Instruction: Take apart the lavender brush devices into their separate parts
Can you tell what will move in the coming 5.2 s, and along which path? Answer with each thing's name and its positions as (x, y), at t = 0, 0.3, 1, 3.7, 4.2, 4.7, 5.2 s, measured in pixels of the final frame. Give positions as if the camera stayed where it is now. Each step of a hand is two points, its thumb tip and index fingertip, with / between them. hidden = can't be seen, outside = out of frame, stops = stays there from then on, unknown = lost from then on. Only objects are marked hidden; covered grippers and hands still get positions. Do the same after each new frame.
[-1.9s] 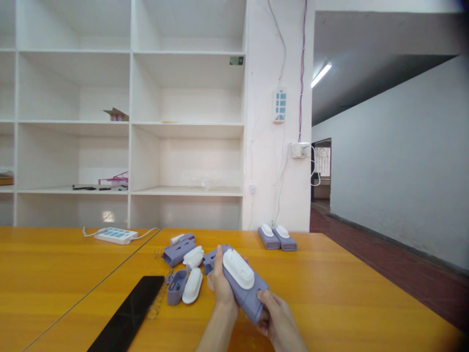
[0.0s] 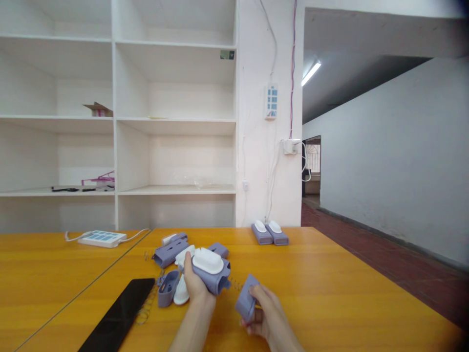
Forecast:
lavender device body with white brush: (210, 269) (204, 268) (190, 267) (239, 282) stops
lavender end cap: (248, 298) (246, 299) (262, 287) (313, 290) stops
small flat lavender plate: (226, 284) (223, 283) (226, 272) (246, 271) (267, 272) (265, 273) (258, 280)
metal coil spring: (236, 286) (235, 287) (245, 276) (262, 277) (264, 279) (266, 282) (269, 286)
left hand: (191, 253)/(203, 248) (190, 252)/(199, 247) (178, 256)/(188, 246) unknown
right hand: (247, 282)/(247, 291) (247, 284)/(247, 286) (264, 274)/(265, 284) (251, 278)/(244, 267) (272, 288)/(265, 282) (266, 289)/(261, 283) (265, 291)/(255, 278)

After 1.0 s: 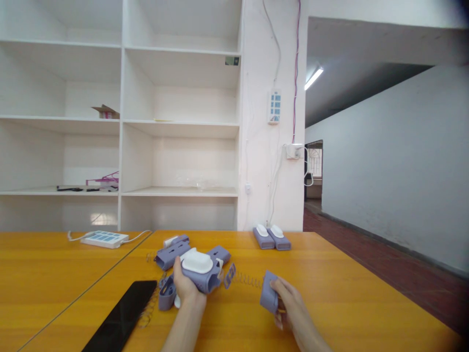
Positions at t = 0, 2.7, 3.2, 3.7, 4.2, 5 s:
lavender device body with white brush: (199, 269) (250, 285) stops
lavender end cap: (270, 291) (321, 295) stops
small flat lavender plate: (229, 276) (249, 275) (270, 277) (269, 277) (262, 285) (259, 287)
metal coil spring: (249, 281) (265, 282) (267, 284) (270, 287) stops
right hand: (268, 278)/(269, 289) (254, 283)/(247, 271) (276, 293)/(268, 287) (270, 294)/(265, 288) (269, 296)/(259, 283) (263, 281)/(256, 282)

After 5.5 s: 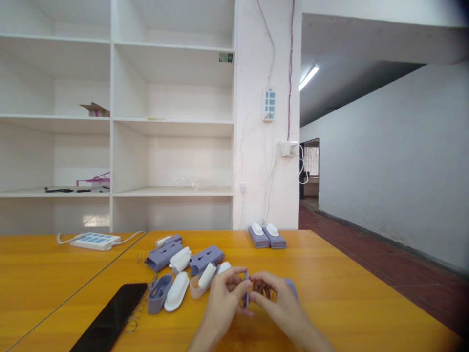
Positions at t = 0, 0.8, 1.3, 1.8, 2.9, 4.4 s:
lavender end cap: (292, 288) (292, 288) (292, 288) (292, 288) (284, 300) (265, 300)
small flat lavender plate: (246, 288) (218, 258) (194, 270) (190, 269) hidden (187, 304)
metal coil spring: (264, 290) (260, 293) (254, 307) (250, 308) (260, 305) (215, 331)
left hand: (253, 278)/(248, 270) (227, 260)/(225, 252) (198, 268)/(198, 264) (195, 265)/(196, 262) (210, 259)/(212, 274) (262, 320)/(264, 330)
right hand: (249, 293)/(247, 288) (252, 292)/(252, 292) (252, 304)/(250, 312) (249, 298)/(251, 313) (266, 279)/(272, 285) (259, 274)/(260, 292)

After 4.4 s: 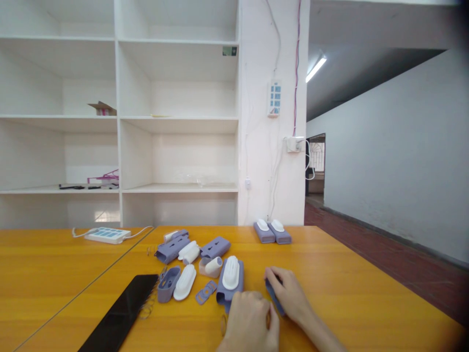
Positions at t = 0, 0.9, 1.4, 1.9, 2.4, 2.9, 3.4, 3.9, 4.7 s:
lavender device body with white brush: (231, 280) (231, 280) (231, 280) (235, 276) (238, 269) (263, 272) (264, 286) (268, 286) (269, 294)
lavender end cap: (275, 292) (277, 292) (254, 282) (252, 280) (251, 278) (230, 277) stops
metal coil spring: (226, 321) hidden hidden (190, 307) stops
left hand: (271, 312)/(273, 321) (209, 262)/(212, 260) (205, 259)/(209, 257) (246, 281)/(236, 265) (239, 285)/(228, 255) (269, 303)/(251, 257) (258, 277)/(248, 260) (290, 346)/(259, 256) outside/(256, 264)
right hand: (267, 268)/(268, 285) (274, 273)/(276, 272) (257, 293)/(255, 271) (258, 290)/(252, 269) (257, 292)/(251, 270) (277, 262)/(257, 260) (269, 268)/(260, 261) (270, 258)/(249, 266) (267, 263)/(252, 266)

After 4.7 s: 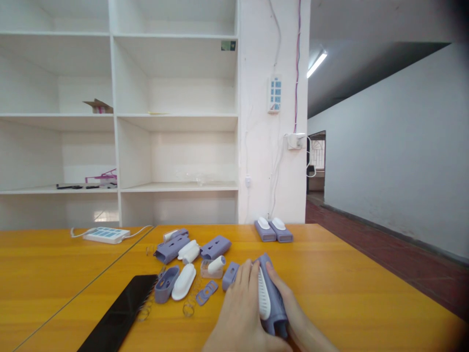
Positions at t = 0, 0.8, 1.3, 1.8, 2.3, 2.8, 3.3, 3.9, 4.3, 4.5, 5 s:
lavender device body with white brush: (270, 294) (269, 293) (268, 284) (272, 278) (275, 280) (276, 279) (289, 271) (292, 274) (282, 268) (275, 270) (287, 267)
left hand: outside/(257, 263) (280, 338)/(264, 269) (272, 282)/(260, 263) (267, 276)/(266, 269) (253, 267)/(268, 272) (251, 267)/(268, 275) (248, 268)/(258, 275) (261, 274)/(263, 284) stops

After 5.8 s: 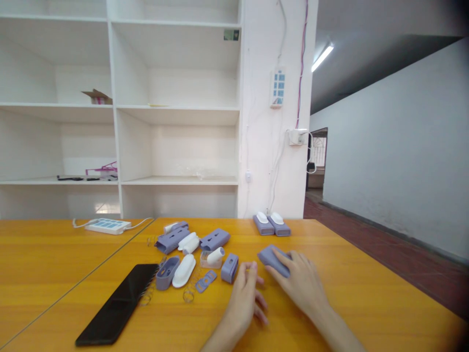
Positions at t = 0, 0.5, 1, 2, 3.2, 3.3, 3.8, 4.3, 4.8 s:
lavender device body with white brush: (275, 261) (295, 252) (271, 263) (274, 266) (274, 263) (274, 261) (272, 263) (277, 261) (281, 260)
left hand: (255, 261)/(258, 270) (253, 259)/(254, 267) (248, 257)/(250, 265) (285, 298)/(268, 291) (271, 284)/(271, 301) (270, 284)/(270, 302) (273, 285)/(263, 250) (276, 293)/(273, 256) (280, 299)/(283, 270)
right hand: (274, 265)/(275, 249) (290, 255)/(294, 244) (273, 250)/(264, 247) (280, 249)/(267, 255) (279, 249)/(270, 251) (280, 248)/(271, 251) (279, 250)/(268, 247) (284, 250)/(271, 246) (290, 248)/(278, 245)

